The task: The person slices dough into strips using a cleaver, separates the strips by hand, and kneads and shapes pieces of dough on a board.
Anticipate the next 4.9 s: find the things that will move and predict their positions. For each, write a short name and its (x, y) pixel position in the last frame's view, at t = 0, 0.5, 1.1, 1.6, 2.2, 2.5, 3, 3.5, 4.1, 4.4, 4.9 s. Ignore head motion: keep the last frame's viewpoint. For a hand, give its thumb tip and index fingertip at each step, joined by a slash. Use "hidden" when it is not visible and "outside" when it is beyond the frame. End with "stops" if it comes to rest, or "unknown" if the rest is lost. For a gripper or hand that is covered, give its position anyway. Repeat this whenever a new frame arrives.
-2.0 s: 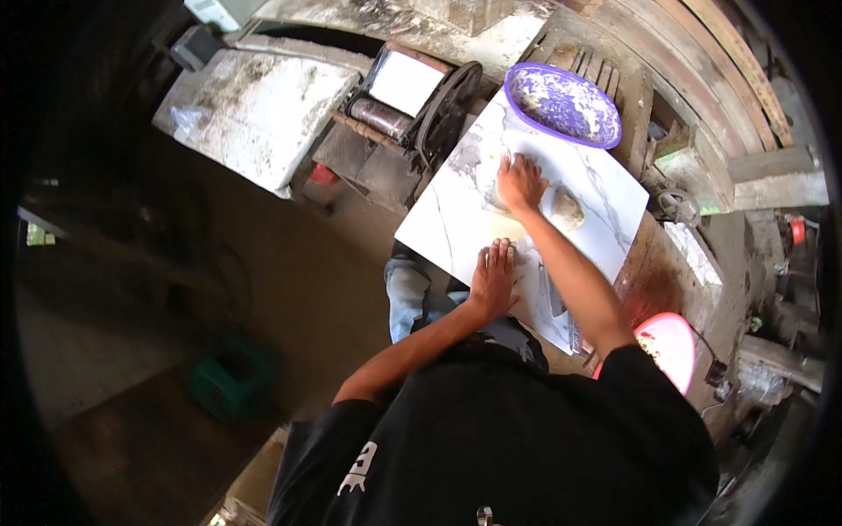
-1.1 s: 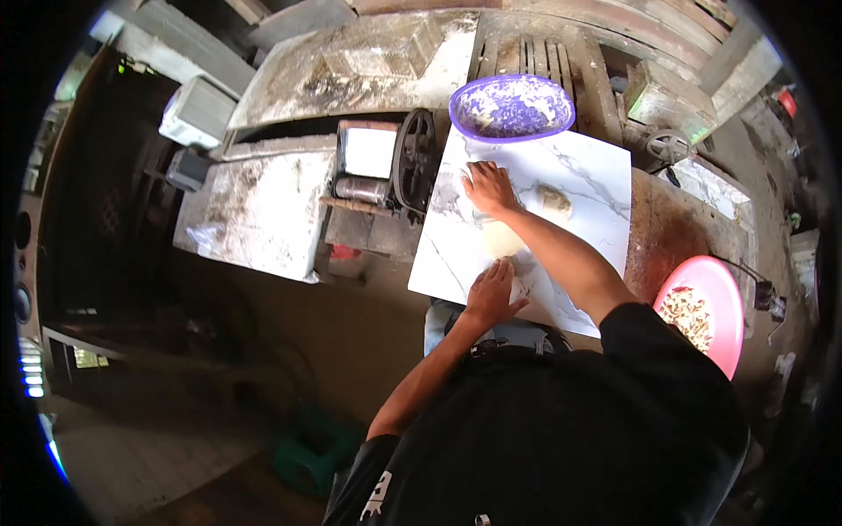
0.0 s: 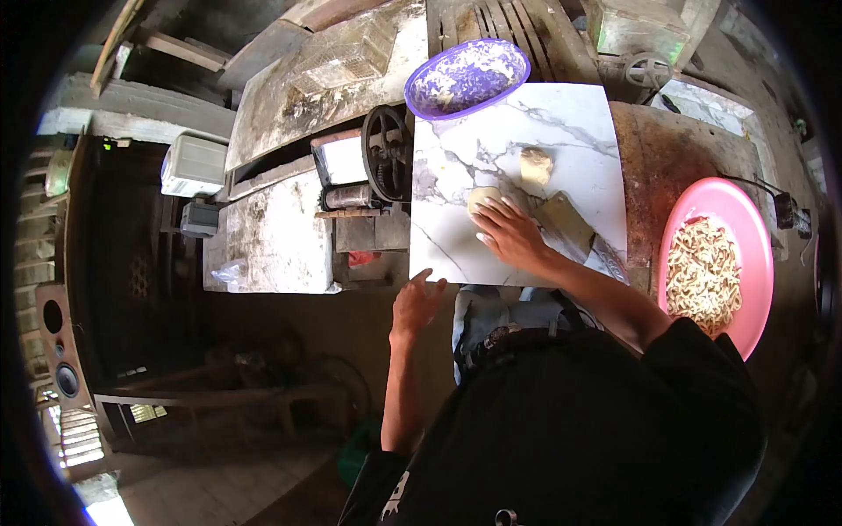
clear drinking glass: (508, 214) (522, 222) (575, 166) stops
metal cleaver: (574, 229) (574, 229) (574, 229) (574, 227) (572, 230) (553, 236) (525, 239) (500, 209) (498, 199) (508, 215) (507, 226)
left hand: (446, 283)/(430, 272) (471, 250)/(458, 226) (524, 240)/(502, 208) (529, 236)/(507, 204) (510, 214)/(489, 189) (505, 200)/(488, 177) (494, 207)/(493, 196) (498, 213)/(496, 196) (497, 212)/(495, 197) (497, 210)/(496, 196) (495, 205)/(495, 195)
right hand: (483, 236)/(477, 216) (521, 252)/(511, 219) (560, 178)/(586, 152) (582, 244)/(603, 221) (592, 263)/(605, 249) (569, 275)/(577, 258) (534, 264)/(542, 246) (507, 242)/(515, 226) (503, 226)/(514, 222) (521, 253)/(529, 245) (517, 260)/(527, 255)

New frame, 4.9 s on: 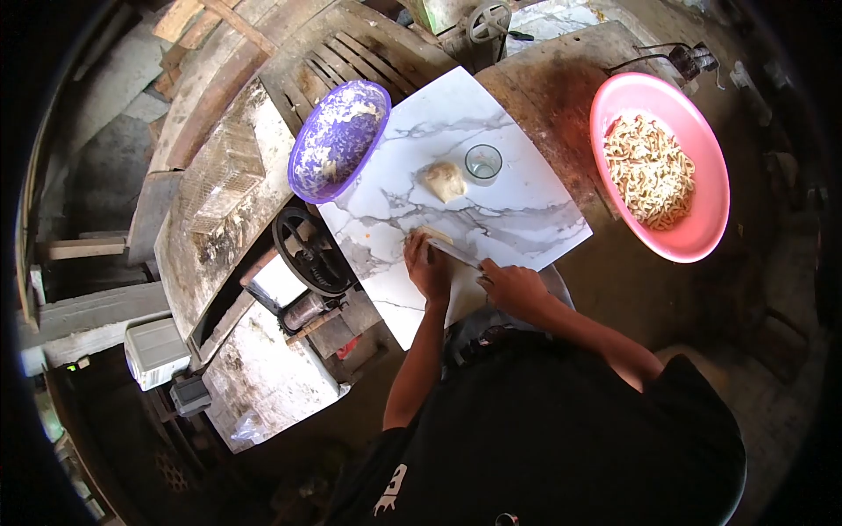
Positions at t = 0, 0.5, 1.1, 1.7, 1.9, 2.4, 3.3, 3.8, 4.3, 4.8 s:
metal cleaver: (457, 255) (435, 241) (439, 250) (472, 263) (469, 263) (438, 251) (418, 246) (475, 276) (419, 250) (473, 280)
left hand: (434, 243)/(428, 235) (435, 244)/(428, 236) (429, 246)/(423, 238) (428, 244)/(422, 239) (427, 244)/(421, 239) (427, 247)/(420, 240) (424, 251)/(419, 247) stops
right hand: (485, 281)/(491, 270) (460, 265)/(466, 253) (465, 275)/(473, 265) (500, 288)/(507, 278) (499, 293)/(505, 281) (464, 277)/(472, 265) (445, 269)/(451, 257) (501, 306)/(510, 293) (443, 273)/(450, 261) (498, 312)/(508, 297)

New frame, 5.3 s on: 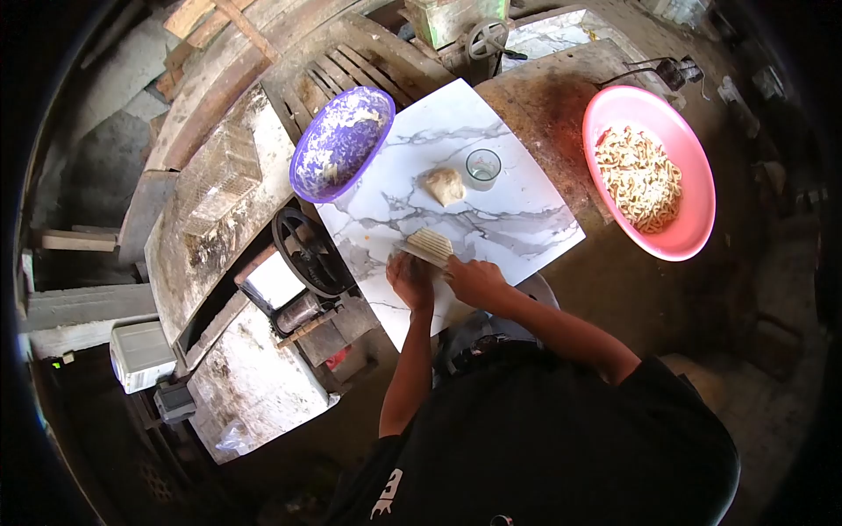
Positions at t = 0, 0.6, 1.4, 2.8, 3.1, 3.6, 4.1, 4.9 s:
metal cleaver: (429, 258) (441, 265) (482, 281) (415, 256) (453, 275) (435, 266) (457, 280) (417, 261)
right hand: (449, 278)/(457, 268) (465, 293)/(473, 280) (505, 310)/(515, 299) (436, 277)/(446, 266) (479, 299)/(487, 288) (454, 292)/(465, 283) (481, 306)/(491, 297) (438, 284)/(449, 275)

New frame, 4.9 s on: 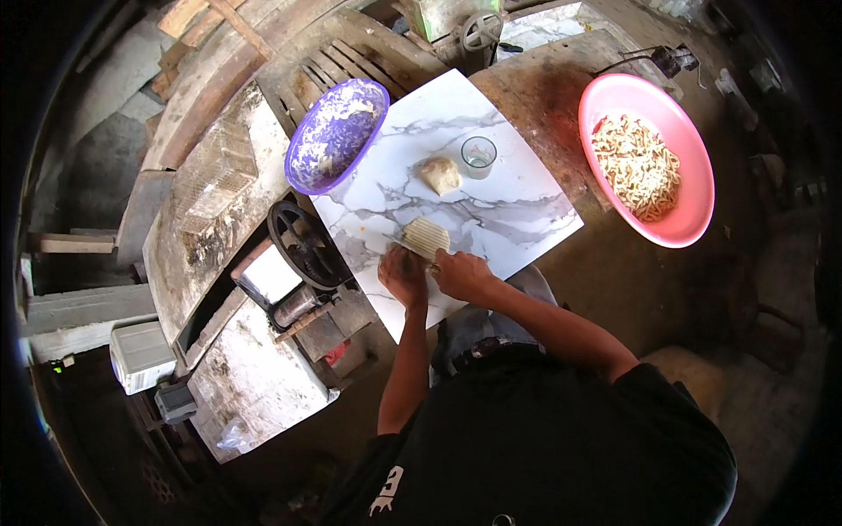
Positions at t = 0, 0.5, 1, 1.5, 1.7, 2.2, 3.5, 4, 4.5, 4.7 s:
metal cleaver: (413, 250) (469, 284) (411, 251) (464, 282) (474, 277) (492, 232) (484, 222) stops
left hand: (411, 253)/(406, 249) (409, 254)/(406, 249) (414, 256)/(406, 252) (410, 258)/(406, 251) (407, 258)/(401, 250) (408, 259)/(401, 255) (436, 262)/(449, 255) (410, 248)/(405, 250) (464, 261)/(465, 256) (435, 264)/(426, 258)
right hand: (435, 273)/(446, 264) (494, 309)/(508, 302) (431, 276)/(443, 268) (490, 313)/(499, 300) (496, 305)/(511, 296) (511, 249)/(524, 256) (482, 259)/(479, 251) (615, 206)/(629, 181) (489, 275)/(480, 256) (592, 210)/(587, 189)

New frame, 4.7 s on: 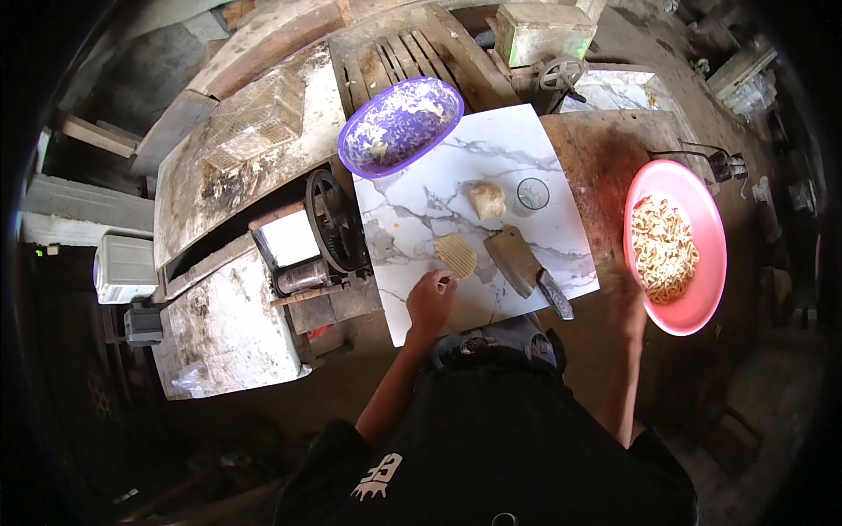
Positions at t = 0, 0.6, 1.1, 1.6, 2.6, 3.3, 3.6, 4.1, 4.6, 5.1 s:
left hand: (459, 283)/(451, 274) (457, 281)/(456, 276) (455, 267)/(455, 268) (441, 267)/(434, 262) (459, 276)/(453, 273) (422, 243)/(426, 245) (455, 252)/(467, 259) (441, 246)/(433, 241) (444, 243)/(439, 242) (449, 247)/(450, 243)
right hand: (615, 280)/(616, 260) (589, 262)/(601, 244) (488, 288)/(489, 258) (476, 267)/(472, 260) (665, 267)/(676, 254) (477, 269)/(471, 242) (500, 274)/(497, 262) (653, 255)/(660, 248) (483, 270)/(481, 254) (503, 273)/(497, 260)

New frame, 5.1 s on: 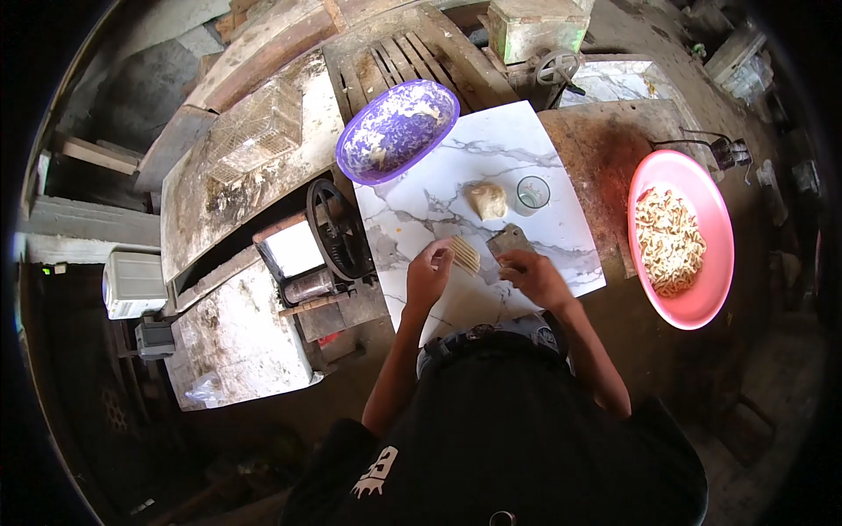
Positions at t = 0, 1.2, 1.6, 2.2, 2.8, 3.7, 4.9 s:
left hand: (451, 251)/(452, 246) (488, 263)/(492, 257) (446, 240)/(438, 230) (445, 247)/(438, 244) (493, 266)/(491, 258) (498, 265)/(491, 265) (467, 253)/(463, 251)
right hand: (506, 274)/(500, 262) (533, 272)/(529, 259) (662, 265)/(669, 248) (560, 273)/(559, 254) (534, 283)/(528, 273) (597, 263)/(588, 244) (618, 248)/(615, 235)

